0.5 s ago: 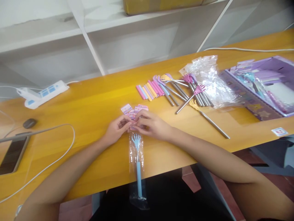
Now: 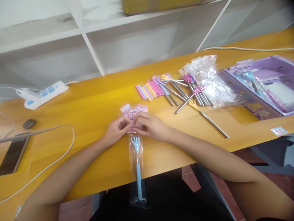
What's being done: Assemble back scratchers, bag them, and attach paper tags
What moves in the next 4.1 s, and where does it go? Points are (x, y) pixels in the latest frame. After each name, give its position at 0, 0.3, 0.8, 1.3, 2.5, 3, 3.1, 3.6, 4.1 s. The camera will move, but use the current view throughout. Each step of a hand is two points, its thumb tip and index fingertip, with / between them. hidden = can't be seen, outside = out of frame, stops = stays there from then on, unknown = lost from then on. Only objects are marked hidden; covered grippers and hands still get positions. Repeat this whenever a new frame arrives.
blue back scratcher in clear bag: (137, 166) (138, 166) (137, 162) (138, 162) outside (266, 75) (258, 81) (258, 85) (258, 85)
left hand: (133, 125)/(131, 126) (134, 128)/(132, 127) (132, 122)/(128, 121) (133, 126)/(130, 122) (120, 115)/(127, 112) (122, 116)/(129, 114) (122, 117)/(130, 114) (123, 118)/(130, 117) (128, 126)/(130, 124)
right hand: (133, 131)/(138, 129) (133, 132)/(137, 124) (136, 126)/(130, 112) (136, 127)/(129, 114) (289, 16)/outside unknown

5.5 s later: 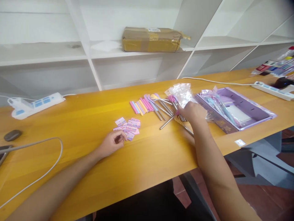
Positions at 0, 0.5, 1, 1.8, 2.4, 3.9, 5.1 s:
pink-claw telescopic back scratcher: (169, 121) (168, 119) (165, 112) (147, 115) (140, 123) (138, 123) (137, 126)
pink handle grip: (133, 107) (133, 107) (128, 109) (110, 133) (115, 137) (110, 137) (111, 140)
left hand: (123, 143)/(125, 142) (128, 119)/(133, 116) (129, 113)/(130, 113) (106, 136)/(109, 139) (108, 140)/(112, 143) (110, 139)/(112, 141) (111, 141)/(115, 140)
right hand: (176, 105)/(186, 108) (178, 106)/(176, 106) (178, 97)/(177, 99) (162, 104)/(162, 107) (154, 111)/(155, 113) (151, 113)/(152, 116) (149, 116)/(150, 119)

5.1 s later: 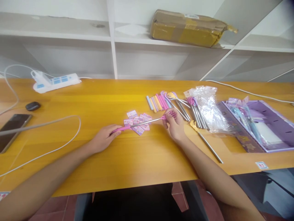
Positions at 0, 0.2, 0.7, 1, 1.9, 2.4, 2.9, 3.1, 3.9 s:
pink-claw telescopic back scratcher: (150, 121) (149, 121) (145, 123) (141, 125) (137, 130) (138, 128) (135, 139) (136, 143) (131, 142)
pink handle grip: (120, 129) (121, 129) (120, 129) (119, 129) (121, 131) (121, 131) (120, 145) (122, 150) (110, 160)
left hand: (121, 130)/(124, 130) (121, 130)/(124, 129) (120, 129)/(124, 129) (121, 130)/(123, 130) (123, 131)/(126, 131) (123, 132)/(125, 132) (128, 144)/(127, 146) (131, 150)/(128, 151) (129, 149)/(120, 152)
right hand: (166, 112)/(166, 116) (164, 113)/(164, 116) (157, 120)/(158, 118) (150, 126)/(153, 122) (143, 133)/(143, 129) (148, 127)/(145, 123) (146, 131)/(141, 129) (144, 138)/(138, 133) (142, 136)/(138, 138)

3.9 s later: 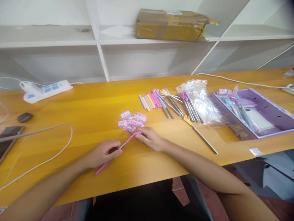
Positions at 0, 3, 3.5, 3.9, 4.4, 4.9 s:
pink-claw telescopic back scratcher: (125, 144) (194, 112) (198, 123) (195, 107) (136, 126) (124, 134)
pink handle grip: (105, 165) (117, 145) (117, 146) (116, 145) (114, 142) (115, 142)
left hand: (124, 151)/(115, 155) (119, 146)/(113, 153) (119, 147)/(113, 153) (118, 144)/(113, 153) (116, 141)/(114, 151) (117, 141)/(113, 150)

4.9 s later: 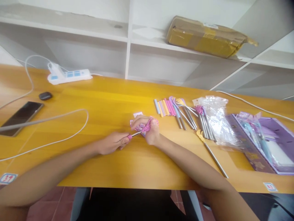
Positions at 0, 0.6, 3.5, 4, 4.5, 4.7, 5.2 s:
pink-claw telescopic back scratcher: (139, 133) (136, 133) (212, 130) (213, 129) (188, 112) (145, 124) (137, 132)

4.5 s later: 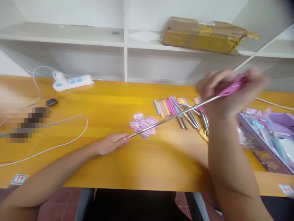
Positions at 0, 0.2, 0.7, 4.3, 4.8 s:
pink-claw telescopic back scratcher: (184, 112) (143, 126) (136, 134) (214, 129) (213, 128)
right hand: (261, 59)/(216, 90) (166, 102)/(143, 118) (148, 118)/(136, 132) unknown

